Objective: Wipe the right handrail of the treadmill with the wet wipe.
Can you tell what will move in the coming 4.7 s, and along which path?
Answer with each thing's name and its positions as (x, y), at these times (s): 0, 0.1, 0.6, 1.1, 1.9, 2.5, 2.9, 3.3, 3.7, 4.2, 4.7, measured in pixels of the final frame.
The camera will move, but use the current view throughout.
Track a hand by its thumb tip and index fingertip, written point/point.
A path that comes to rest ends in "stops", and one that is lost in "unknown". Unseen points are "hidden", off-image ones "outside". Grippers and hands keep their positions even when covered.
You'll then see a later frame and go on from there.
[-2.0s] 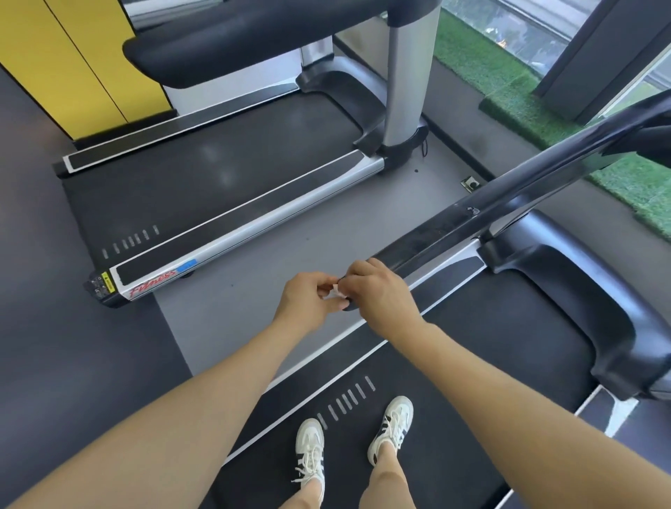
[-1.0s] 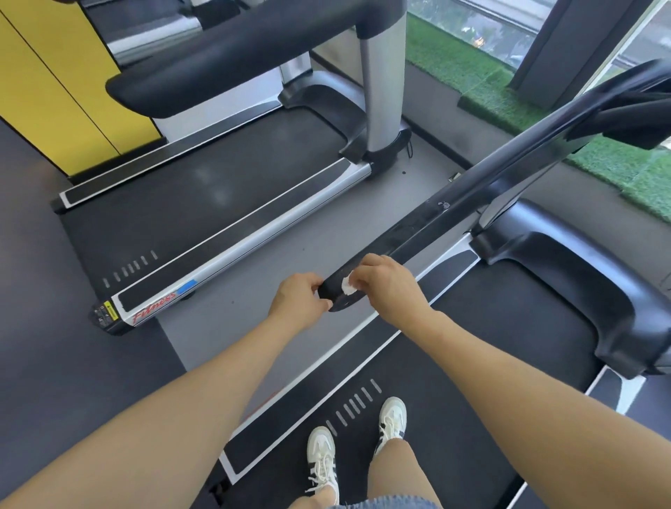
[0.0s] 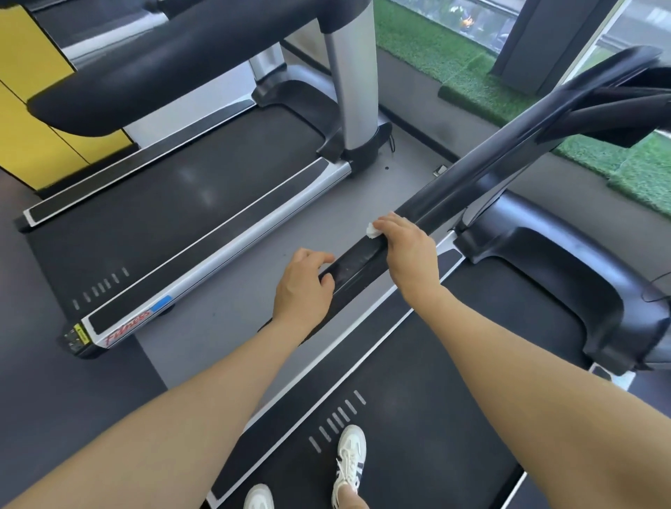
white wet wipe: (373, 230) (361, 241) (295, 297) (241, 381) (322, 268) (394, 216) (370, 236) (323, 278) (273, 326) (330, 307) (418, 224)
left hand: (324, 268)/(331, 253) (318, 272)/(325, 257) (264, 322)/(281, 308) (220, 366)/(236, 339) (336, 275)/(341, 274) (339, 234)/(343, 236) (307, 261)/(313, 263) (284, 302)/(290, 297) (246, 335)/(263, 323) (263, 314)/(282, 296) (323, 270)/(336, 258)
right hand: (392, 240)/(375, 233) (379, 250)/(363, 244) (317, 311)/(300, 305) (264, 386)/(244, 366) (351, 297)/(329, 263) (423, 231)/(402, 214) (387, 255)/(367, 240) (341, 296)/(322, 280) (284, 344)/(269, 324) (357, 326)/(337, 295) (437, 242)/(427, 211)

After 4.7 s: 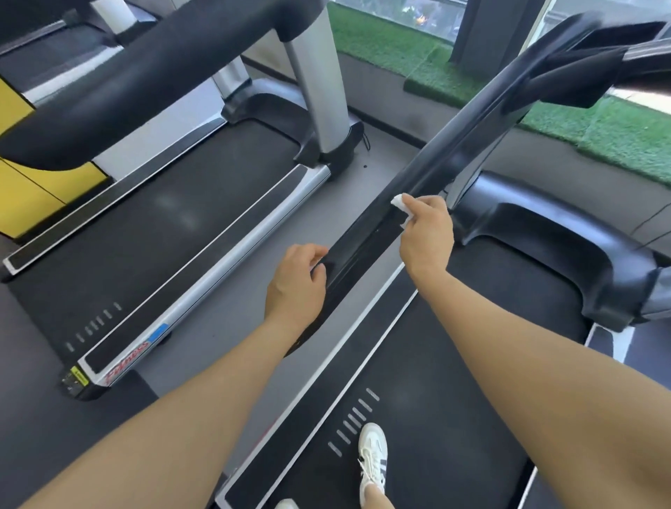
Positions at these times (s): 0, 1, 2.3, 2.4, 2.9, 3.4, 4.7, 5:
white wet wipe: (402, 205) (313, 302) (336, 245) (304, 279) (313, 235) (307, 263) (258, 375) (239, 321)
left hand: (315, 262)/(326, 249) (258, 336)/(272, 321) (267, 299)/(278, 284) (259, 309)/(273, 292) (252, 309)/(264, 290) (246, 323)/(257, 305) (234, 366)/(246, 346) (214, 328)/(225, 309)
right hand: (422, 219)/(408, 191) (315, 309)/(314, 311) (360, 245)/(335, 238) (327, 276)/(303, 270) (336, 230)/(316, 229) (331, 261)/(312, 258) (280, 370)/(269, 368) (256, 323)/(248, 312)

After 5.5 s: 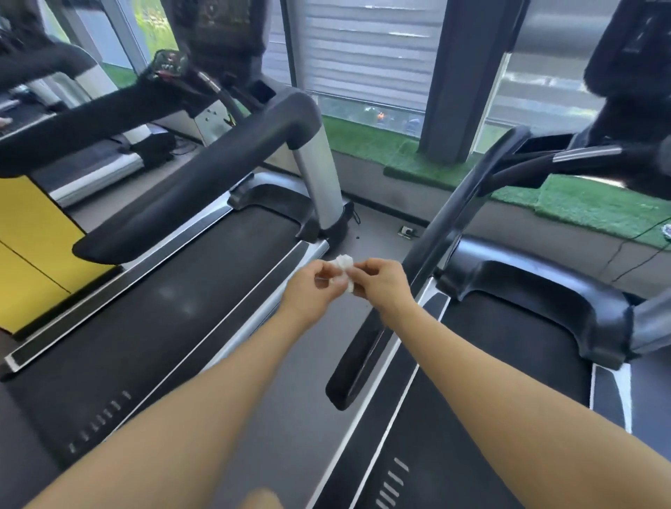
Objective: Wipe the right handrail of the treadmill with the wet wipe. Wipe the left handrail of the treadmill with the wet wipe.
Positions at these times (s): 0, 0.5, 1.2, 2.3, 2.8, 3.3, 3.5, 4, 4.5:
white wet wipe: (343, 268) (370, 229) (305, 203) (401, 157) (418, 160) (429, 160) (437, 167) (432, 153) (441, 160)
left hand: (345, 278)/(340, 273) (361, 233)/(361, 234) (298, 199)/(292, 198) (407, 133)/(414, 149) (423, 133)/(427, 151) (417, 144)/(429, 148) (428, 154)/(429, 154) (432, 138)/(431, 133) (438, 145)/(443, 146)
right hand: (347, 270)/(344, 274) (382, 230)/(374, 234) (321, 189)/(312, 191) (418, 133)/(410, 138) (428, 153)/(425, 158) (454, 160)/(448, 160) (463, 166)/(452, 173) (453, 170)/(438, 156) (462, 178)/(451, 162)

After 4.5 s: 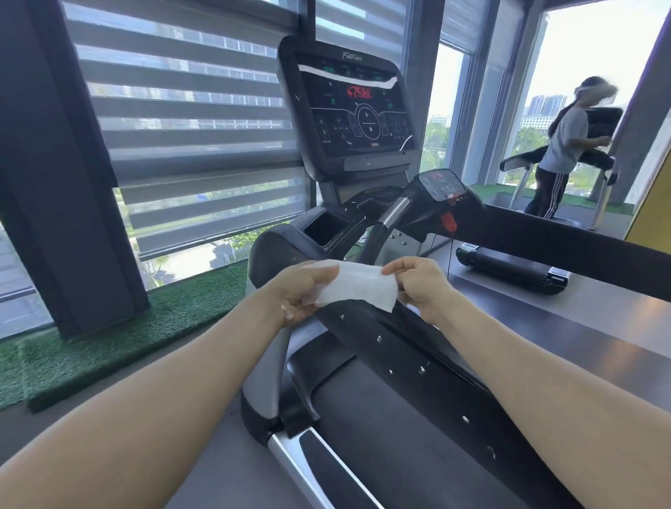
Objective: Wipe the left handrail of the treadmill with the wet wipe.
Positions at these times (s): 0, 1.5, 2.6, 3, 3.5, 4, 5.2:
white wet wipe: (358, 285) (343, 280) (295, 259) (296, 264) (292, 261) (296, 253) (289, 265)
left hand: (338, 271)/(344, 267) (341, 269)/(346, 272) (294, 263)/(301, 271) (292, 258)/(297, 267) (289, 255)/(296, 262) (291, 252)/(298, 257) (286, 262)/(294, 272)
right hand: (401, 284)/(383, 276) (352, 279)/(342, 272) (312, 259)/(304, 263) (316, 263)/(306, 268) (319, 261)/(311, 266) (322, 262)/(313, 266) (313, 269)/(308, 271)

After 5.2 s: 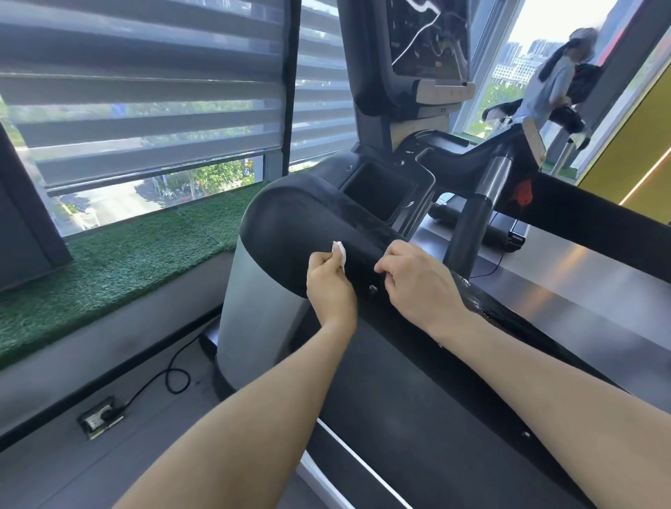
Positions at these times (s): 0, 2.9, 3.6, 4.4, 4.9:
white wet wipe: (340, 252) (385, 295) (378, 295) (404, 286) (419, 311)
left hand: (336, 247)/(347, 263) (385, 302)/(376, 279) (378, 296)/(384, 309) (406, 291)/(407, 288) (422, 312)/(430, 316)
right hand: (393, 267)/(377, 267) (440, 301)/(423, 302) (444, 317)/(432, 321) (483, 335)/(474, 340) (499, 355)/(492, 359)

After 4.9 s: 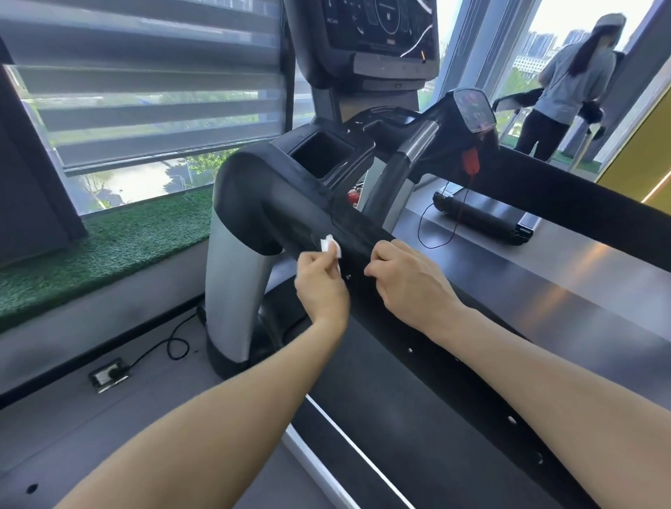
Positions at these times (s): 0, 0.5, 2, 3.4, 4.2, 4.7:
white wet wipe: (330, 247) (356, 274) (325, 275) (319, 249) (286, 221) (355, 291)
left hand: (331, 247)/(341, 253) (355, 273)/(355, 285) (320, 274)/(323, 265) (307, 278)/(303, 259) (284, 287)/(284, 273) (337, 324)/(332, 304)
right hand: (391, 282)/(381, 283) (392, 283)/(386, 290) (334, 266)/(335, 270) (326, 250)/(338, 275) (277, 235)/(280, 242) (353, 314)/(349, 318)

